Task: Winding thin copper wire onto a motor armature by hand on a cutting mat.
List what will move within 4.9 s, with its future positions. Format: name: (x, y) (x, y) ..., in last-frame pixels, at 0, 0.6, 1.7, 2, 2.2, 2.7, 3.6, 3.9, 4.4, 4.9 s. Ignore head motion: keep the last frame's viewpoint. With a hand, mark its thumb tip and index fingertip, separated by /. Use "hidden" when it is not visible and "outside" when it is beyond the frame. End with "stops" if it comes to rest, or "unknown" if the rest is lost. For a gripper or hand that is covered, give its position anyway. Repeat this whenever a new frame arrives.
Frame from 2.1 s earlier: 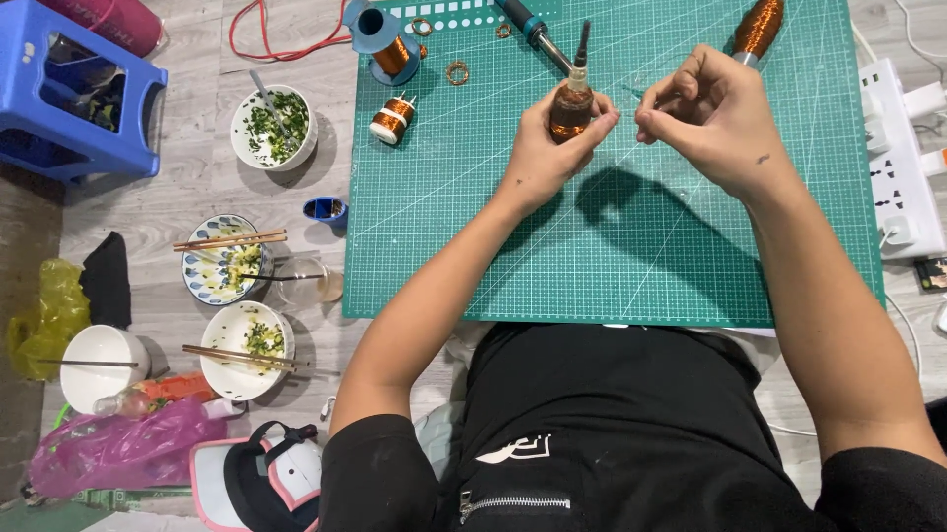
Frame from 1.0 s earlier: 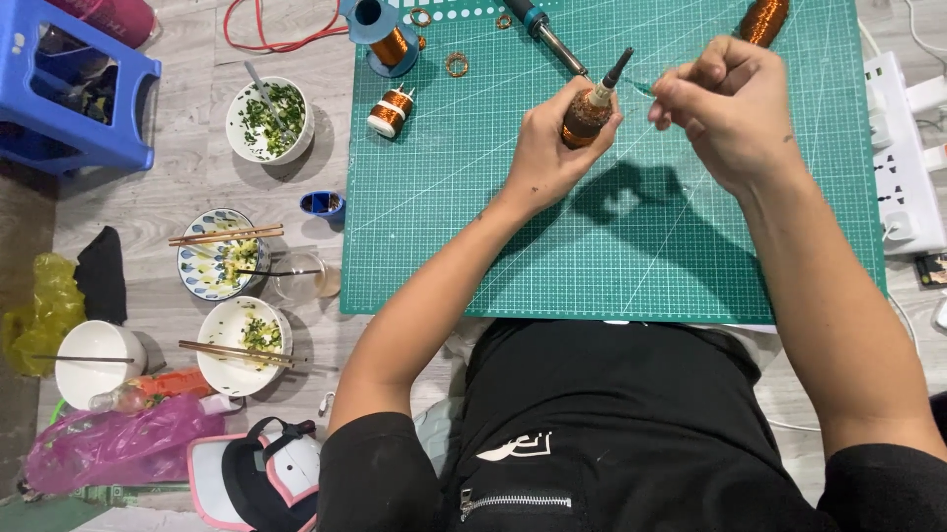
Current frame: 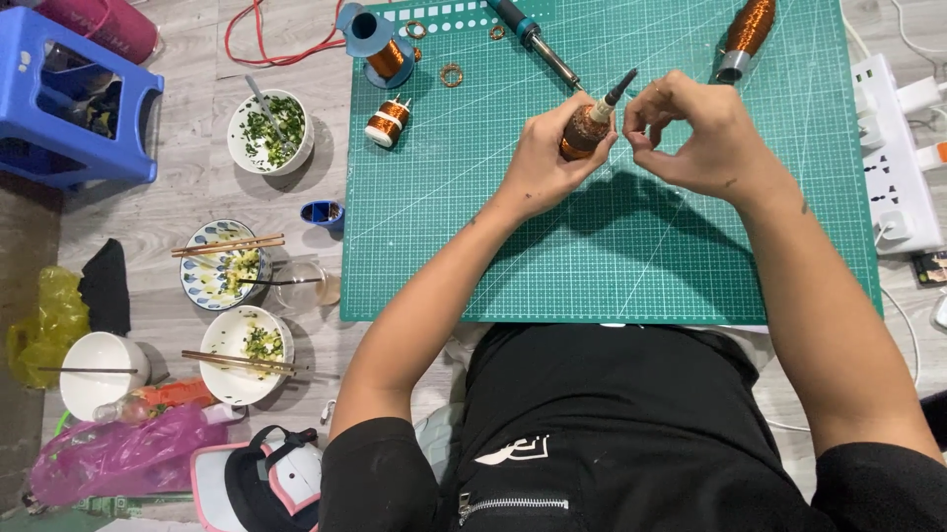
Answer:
thin copper wire strand: (627, 136) (628, 142) (622, 155) (621, 150) (614, 112) (617, 124) (611, 129) (610, 131) (615, 130) (607, 134)
left hand: (616, 139)/(607, 132) (613, 155)/(613, 134) (614, 147)/(608, 134) (613, 148)/(610, 132) (605, 140)/(602, 127) (603, 129)/(595, 117) (609, 137)/(599, 129) stops
right hand: (637, 147)/(639, 117) (641, 163)/(632, 145) (638, 165)/(627, 159) (642, 157)/(630, 154) (627, 128)/(617, 110) (630, 129)/(630, 116) (628, 129)/(622, 126) (626, 136)/(623, 128) (628, 133)/(622, 122) (618, 136)/(612, 125)

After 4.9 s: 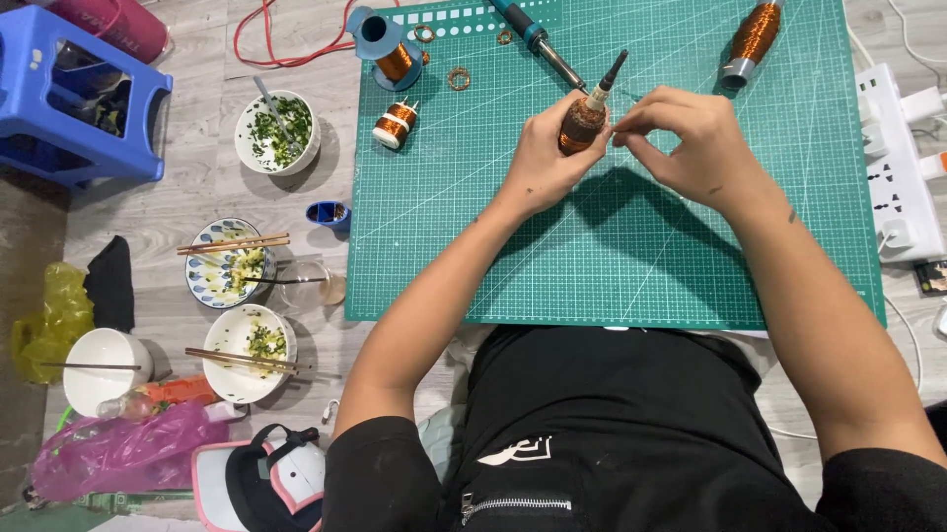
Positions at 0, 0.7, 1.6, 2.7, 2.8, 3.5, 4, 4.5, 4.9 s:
copper-wound motor armature: (582, 124) (582, 127) (559, 108) stops
thin copper wire strand: (616, 137) (618, 140) (655, 121) (664, 92) (664, 93) (673, 109) (653, 99) (675, 98) (668, 104)
left hand: (610, 137)/(605, 130) (609, 137)/(599, 131) (599, 119)/(594, 119) (597, 112)/(590, 122) (598, 110)/(591, 122) stops
right hand: (626, 140)/(620, 129) (631, 146)/(627, 136) (730, 61)/(745, 102) (722, 70)/(751, 85) (743, 69)/(738, 71) (721, 77)/(758, 46) (763, 72)/(717, 57) (713, 55)/(716, 57) (772, 81)/(729, 69)

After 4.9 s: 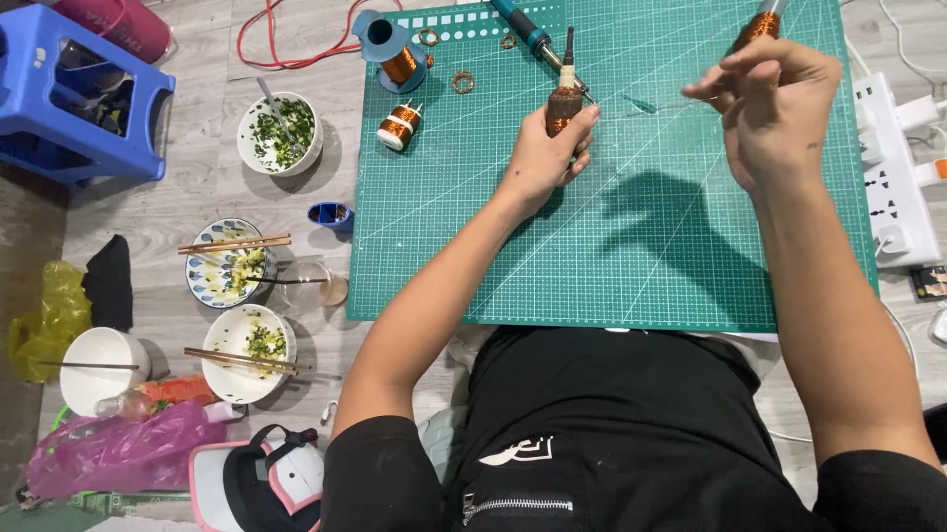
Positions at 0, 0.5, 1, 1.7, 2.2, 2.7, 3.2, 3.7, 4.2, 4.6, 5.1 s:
copper-wound motor armature: (562, 111) (553, 109) (524, 97) (452, 92) (420, 120) (412, 126) (290, 118) (297, 133) (561, 190) (586, 218) (592, 233)
thin copper wire strand: (669, 108) (673, 143) (627, 144) (622, 199) (655, 213) (672, 224) (685, 210) (687, 206) hidden hidden hidden
left hand: (596, 108)/(588, 129) (585, 110)/(578, 126) (557, 94)/(546, 110) (489, 95)/(481, 105) (458, 123)/(450, 128) (446, 128)/(442, 133) (323, 120)/(318, 135) (337, 141)/(331, 141) (596, 214)/(572, 208) (611, 245)/(616, 214) (578, 244)/(607, 208)
right hand: (771, 86)/(728, 75) (737, 105)/(719, 69) (661, 136)/(639, 142) (669, 268)/(669, 257) (671, 219)/(696, 242) (718, 253)/(696, 254) (746, 243)/(727, 232) (731, 227)/(724, 216) (671, 228)/(695, 126) (632, 217)/(616, 213) (641, 184)/(641, 177)

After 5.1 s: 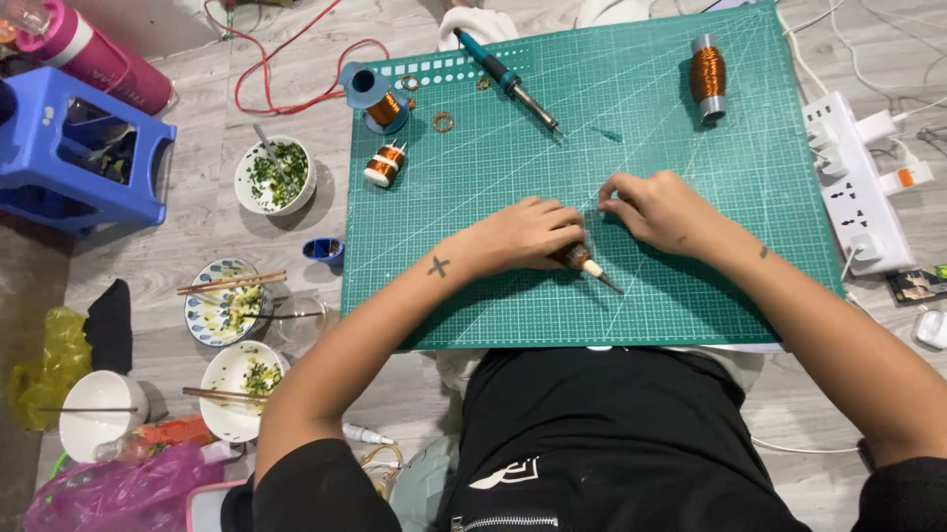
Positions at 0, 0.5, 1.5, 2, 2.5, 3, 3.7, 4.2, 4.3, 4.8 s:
copper-wound motor armature: (571, 253) (558, 244) (560, 259) (555, 232) stops
thin copper wire strand: hidden hidden (618, 189) (613, 198) (611, 203) (609, 200) (618, 218) hidden hidden hidden
left hand: (559, 264)/(582, 229) (550, 265)/(578, 232) (599, 209)/(601, 209) (603, 212)/(605, 212) (601, 212)/(601, 214) (598, 208)/(599, 214) (604, 219)/(590, 215) (567, 241)/(556, 232) (504, 288)/(476, 308) (429, 380)/(423, 382)
right hand: (612, 206)/(612, 199) (624, 188)/(624, 184) (636, 194)/(629, 182) (628, 220)/(611, 179) (624, 221)/(608, 178) (629, 220)/(609, 180) (633, 217)/(634, 218) (644, 225)/(638, 197) (680, 271)/(694, 263) (759, 373)/(758, 358)

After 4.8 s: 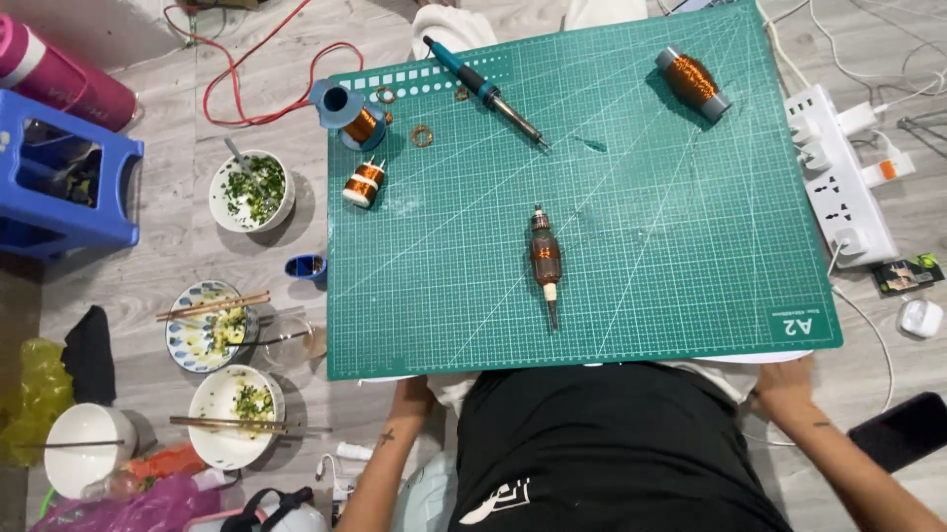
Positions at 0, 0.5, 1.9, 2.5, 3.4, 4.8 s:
copper-wound motor armature: (545, 257) (545, 257) (545, 257) (545, 257) (542, 210) (524, 125)
thin copper wire strand: hidden hidden hidden hidden (581, 200) (590, 153)
left hand: (431, 404)/(424, 405) (422, 389)/(419, 391) (347, 218)/(336, 179) (537, 177)/(524, 133) (546, 182)/(537, 149) (535, 82)/(529, 76)
right hand: (763, 389)/(763, 373) (761, 399)/(762, 392) (815, 186)/(847, 137) (602, 192)/(592, 164) (606, 204)/(588, 198) (612, 160)/(601, 159)

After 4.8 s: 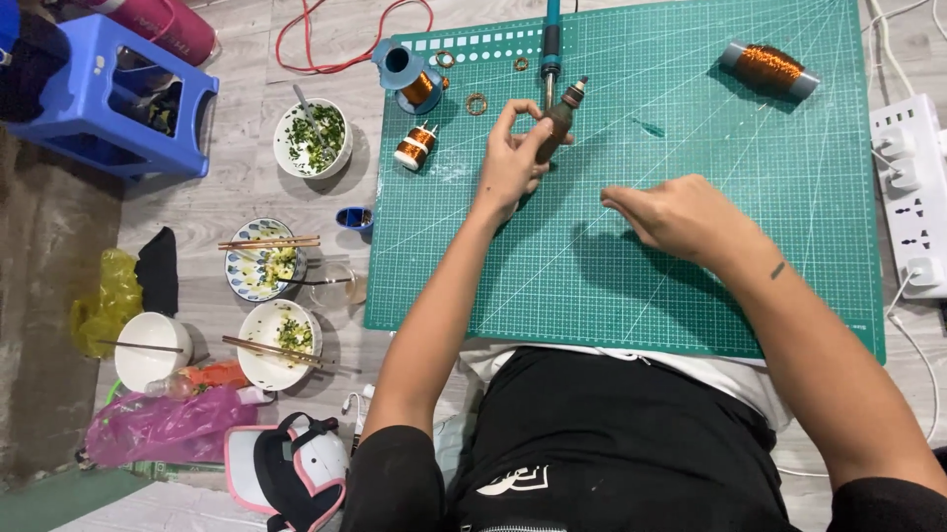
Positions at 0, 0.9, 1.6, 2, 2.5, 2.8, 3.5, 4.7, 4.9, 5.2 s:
copper-wound motor armature: (553, 129) (516, 105) (625, 187) (617, 211) (647, 256) (614, 238) (617, 298) (626, 246) (640, 281) (651, 286)
thin copper wire strand: (599, 191) (614, 192) (615, 225) (630, 245) (634, 218) (622, 269) (632, 276) (630, 285) (657, 251) (645, 249)
left hand: (549, 118)/(544, 110) (528, 114)/(515, 91) (621, 212)/(630, 155) (599, 232)/(600, 197) (616, 256)/(634, 224) (588, 231)/(599, 210) (596, 282)/(608, 268) (593, 250)/(607, 218) (606, 270)/(627, 252) (617, 285)/(644, 257)
right hand: (619, 200)/(610, 196) (635, 202)/(628, 208) (637, 244)/(619, 233) (659, 259)/(648, 260) (643, 245)/(626, 240) (645, 279)/(642, 282) (651, 274)/(645, 284) (655, 293)/(645, 298) (686, 266)/(669, 251) (667, 291)/(655, 261)

